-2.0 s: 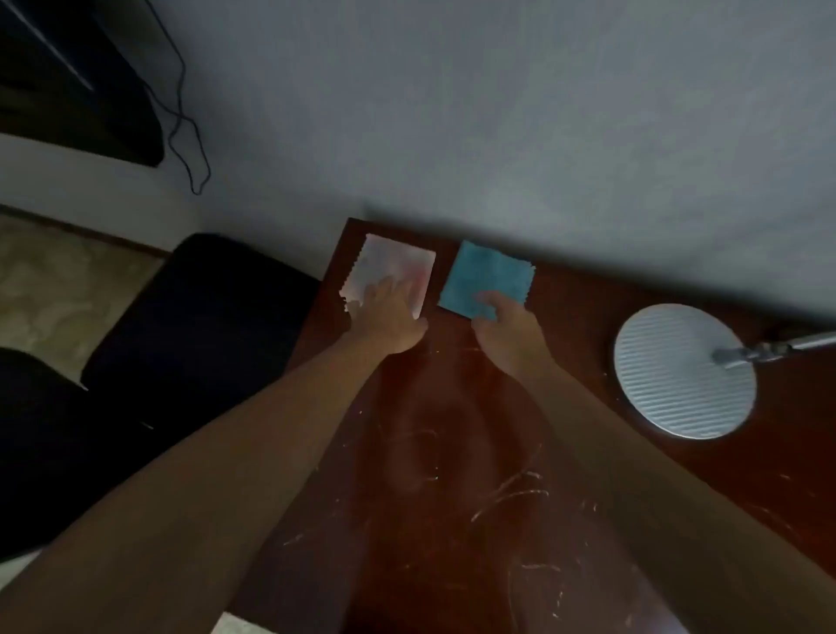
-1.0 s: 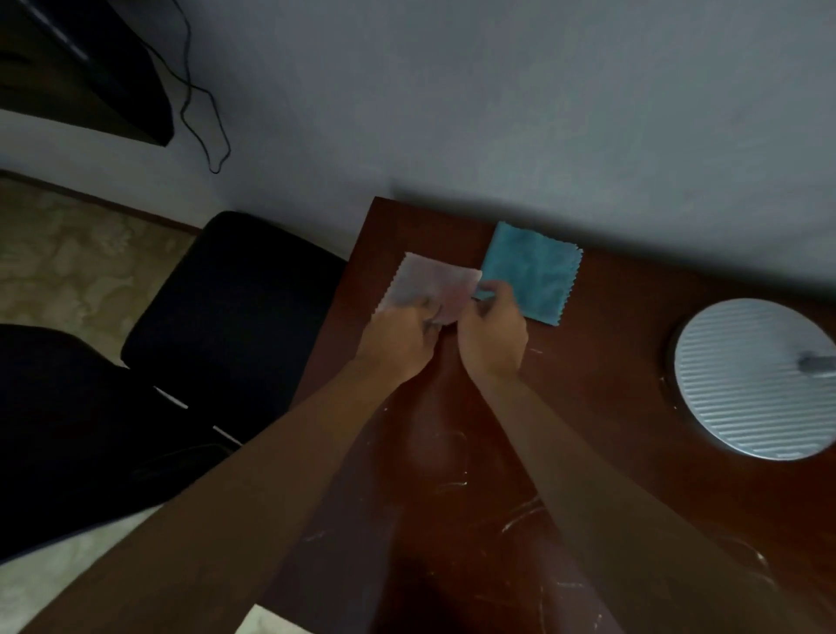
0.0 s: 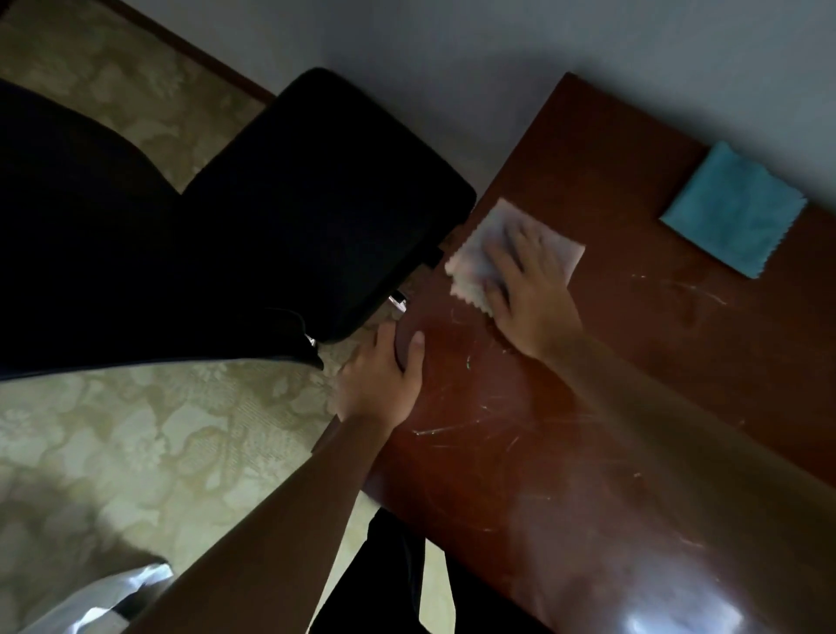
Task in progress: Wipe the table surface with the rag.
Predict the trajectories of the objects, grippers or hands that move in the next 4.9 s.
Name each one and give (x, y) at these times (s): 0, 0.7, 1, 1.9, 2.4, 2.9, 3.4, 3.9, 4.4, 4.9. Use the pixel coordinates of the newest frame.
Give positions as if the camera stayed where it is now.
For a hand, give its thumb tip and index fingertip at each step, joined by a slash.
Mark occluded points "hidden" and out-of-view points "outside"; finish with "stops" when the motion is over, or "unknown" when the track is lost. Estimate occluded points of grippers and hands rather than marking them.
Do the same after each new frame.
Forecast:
pale pink cloth: (513, 259) (484, 309) (485, 315) (464, 376) (506, 382) (575, 316) (476, 290) (437, 386) (390, 474) (409, 496)
left hand: (414, 337)/(393, 332) (395, 336)/(395, 341) (400, 336)/(395, 315) (409, 342)/(394, 322) (410, 343)/(386, 323) (417, 355)/(385, 330) (396, 355)/(376, 337) (348, 394)/(356, 383) (344, 401)/(347, 385) (353, 416)/(347, 386)
right hand: (487, 282)/(493, 243) (462, 323)/(469, 281) (462, 326)/(465, 287) (437, 387)/(439, 342) (493, 395)/(486, 353) (550, 318)/(549, 285) (455, 306)/(449, 266) (422, 404)/(405, 362) (370, 485)/(363, 441) (387, 513)/(378, 470)

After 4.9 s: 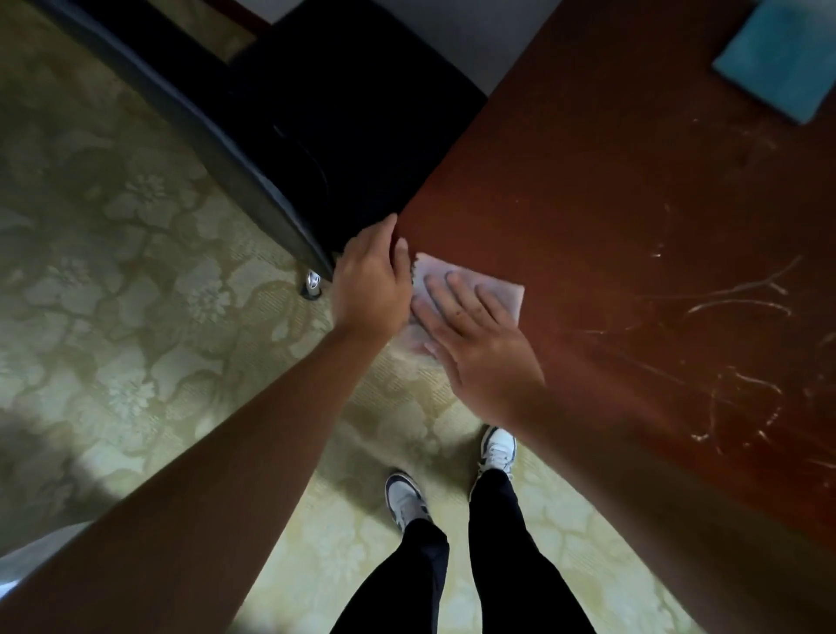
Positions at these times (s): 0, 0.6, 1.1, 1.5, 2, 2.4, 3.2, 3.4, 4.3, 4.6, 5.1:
pale pink cloth: (460, 314) (531, 217) (685, 141) (767, 142) (675, 165) (710, 151) (676, 204) (572, 330) (565, 374) (601, 199) (550, 188)
left hand: (397, 240)/(389, 217) (474, 209)/(458, 175) (586, 193)/(583, 138) (595, 192)/(587, 148) (592, 196)/(584, 152) (587, 193)/(580, 153) (539, 251)/(540, 215) (513, 261)/(519, 225) (507, 284)/(509, 250) (492, 264)/(482, 224) (488, 256)/(477, 225)
right hand: (431, 343)/(421, 301) (512, 235)/(497, 193) (666, 147)/(668, 105) (744, 136)/(747, 109) (654, 170)/(646, 140) (682, 150)/(680, 121) (648, 211)/(653, 175) (551, 350)/(541, 307) (537, 394)/(536, 353) (571, 200)/(582, 160) (523, 190)/(523, 156)

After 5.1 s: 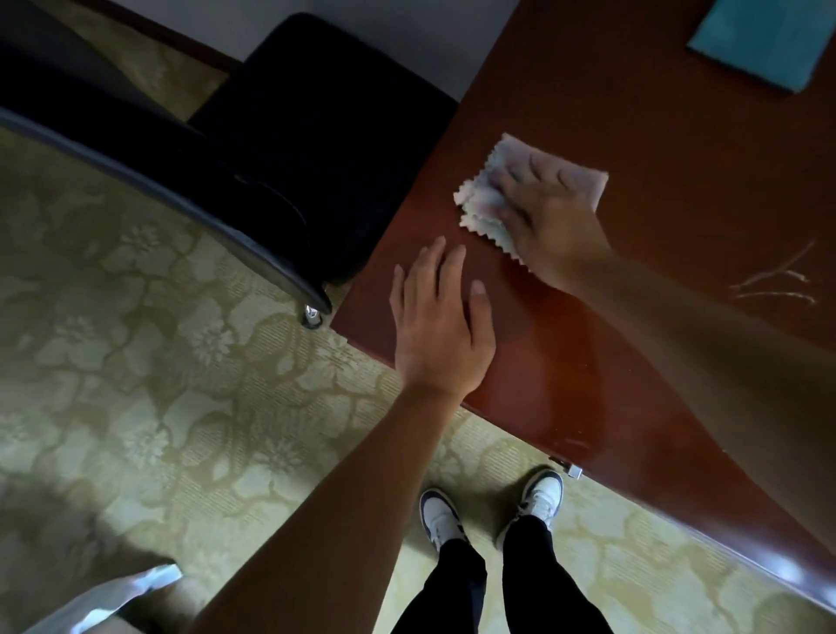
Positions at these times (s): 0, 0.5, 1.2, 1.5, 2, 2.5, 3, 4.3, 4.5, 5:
pale pink cloth: (530, 200) (535, 218) (545, 388) (613, 310) (650, 344) (665, 236) (825, 162) (782, 376) (823, 321) (772, 452)
left hand: (471, 282)/(457, 249) (473, 288)/(463, 265) (475, 315)/(479, 290) (483, 323)/(523, 285) (539, 351)/(564, 309) (622, 288)/(637, 231) (682, 248)/(691, 216) (694, 298)/(685, 259) (698, 312)/(693, 269) (705, 363)/(702, 324)
right hand: (502, 205)/(497, 169) (507, 215)/(505, 174) (520, 415)/(500, 377) (581, 324)/(579, 278) (619, 356)/(624, 308) (651, 248)/(631, 206) (806, 172)/(794, 130) (761, 393)/(738, 345) (793, 338)/(786, 286) (743, 462)/(736, 410)

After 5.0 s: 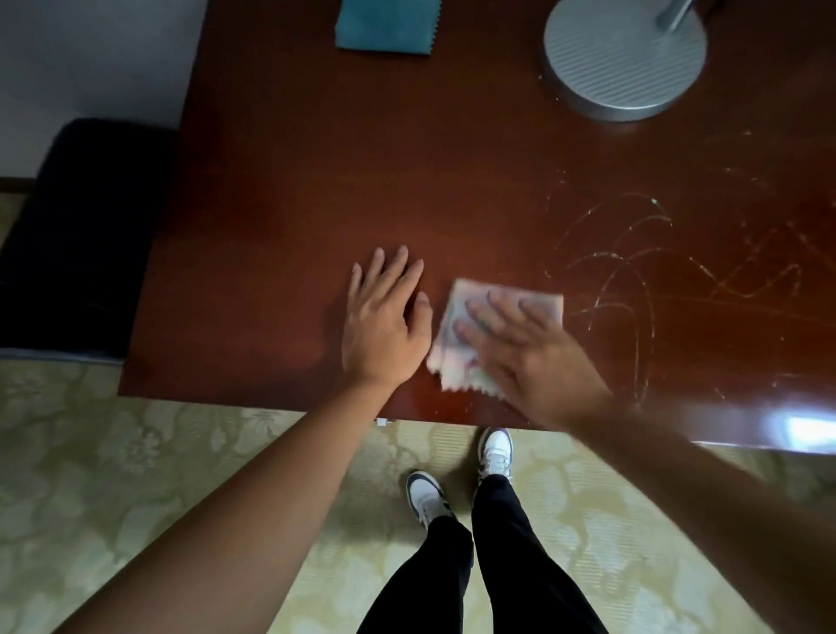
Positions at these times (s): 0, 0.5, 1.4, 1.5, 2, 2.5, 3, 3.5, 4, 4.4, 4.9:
pale pink cloth: (496, 339) (457, 387) (493, 178) (519, 136) (550, 204) (503, 92) (624, 191) (624, 267) (595, 327) (570, 418) (540, 417)
left hand: (420, 293)/(418, 262) (416, 291)/(414, 264) (446, 251)/(433, 214) (461, 236)/(448, 201) (485, 193)/(470, 178) (489, 197)/(469, 179) (519, 235)/(508, 211) (525, 277)/(515, 250) (521, 303)/(517, 275) (523, 309)/(517, 281) (523, 315)/(520, 288)
right hand: (479, 357)/(464, 319) (444, 405)/(426, 365) (481, 188)/(462, 161) (508, 144)/(492, 118) (540, 231)/(514, 196) (493, 101)/(494, 72) (607, 208)/(592, 175) (612, 282)/(586, 256) (580, 343)/(554, 307) (558, 443)/(531, 407) (520, 439)/(499, 404)

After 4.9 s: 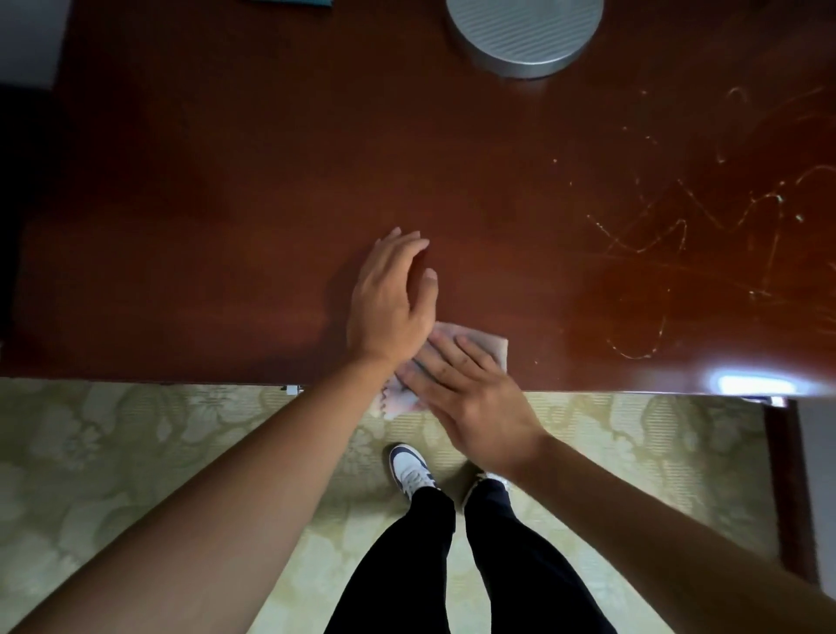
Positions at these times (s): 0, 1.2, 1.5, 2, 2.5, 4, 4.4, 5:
pale pink cloth: (444, 371) (679, 81) (612, 122) (584, 139) (584, 207) (577, 187) (576, 272) (582, 218)
left hand: (423, 271)/(422, 245) (523, 168)/(505, 147) (522, 171)/(505, 149) (523, 167)/(507, 149) (506, 205)/(502, 175) (489, 314)/(490, 283) (470, 329)/(482, 297) (527, 298)/(518, 265)
right hand: (426, 394)/(404, 361) (667, 76)/(654, 47) (603, 140)/(590, 99) (577, 154)/(552, 129) (574, 221)/(544, 196) (563, 190)/(539, 167) (560, 278)/(535, 250) (571, 222)/(547, 190)

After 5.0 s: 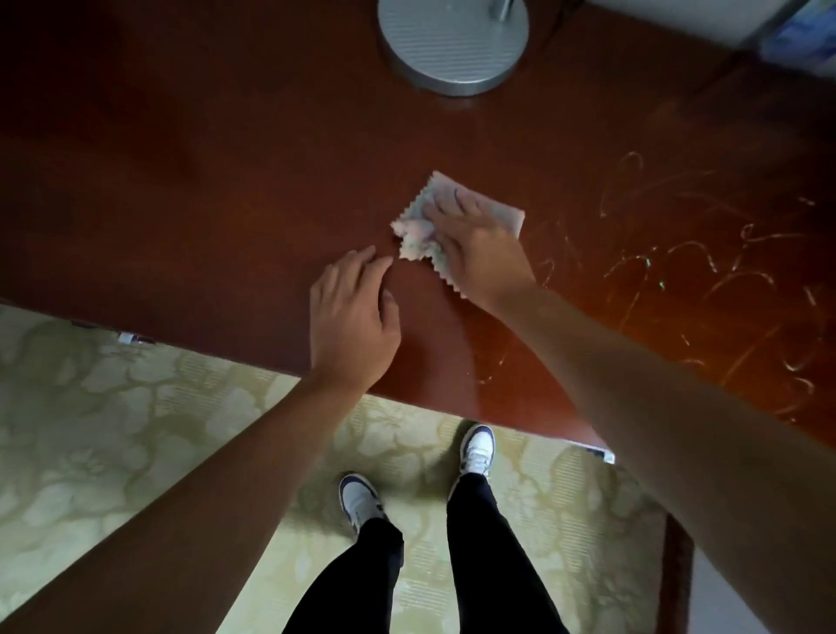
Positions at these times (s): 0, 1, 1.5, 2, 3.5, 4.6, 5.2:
pale pink cloth: (458, 231) (607, 159) (546, 274) (514, 370) (585, 302) (608, 266) (655, 326)
left hand: (382, 294)/(383, 261) (504, 207)/(501, 172) (438, 292)/(443, 261) (430, 319)/(431, 279) (503, 270)/(486, 237) (496, 269)/(484, 240) (563, 280)/(552, 250)
right hand: (445, 232)/(430, 197) (592, 163)/(583, 134) (534, 289)/(515, 271) (498, 387)/(481, 354) (566, 314)/(544, 290) (594, 275)/(566, 261) (642, 343)/(620, 323)

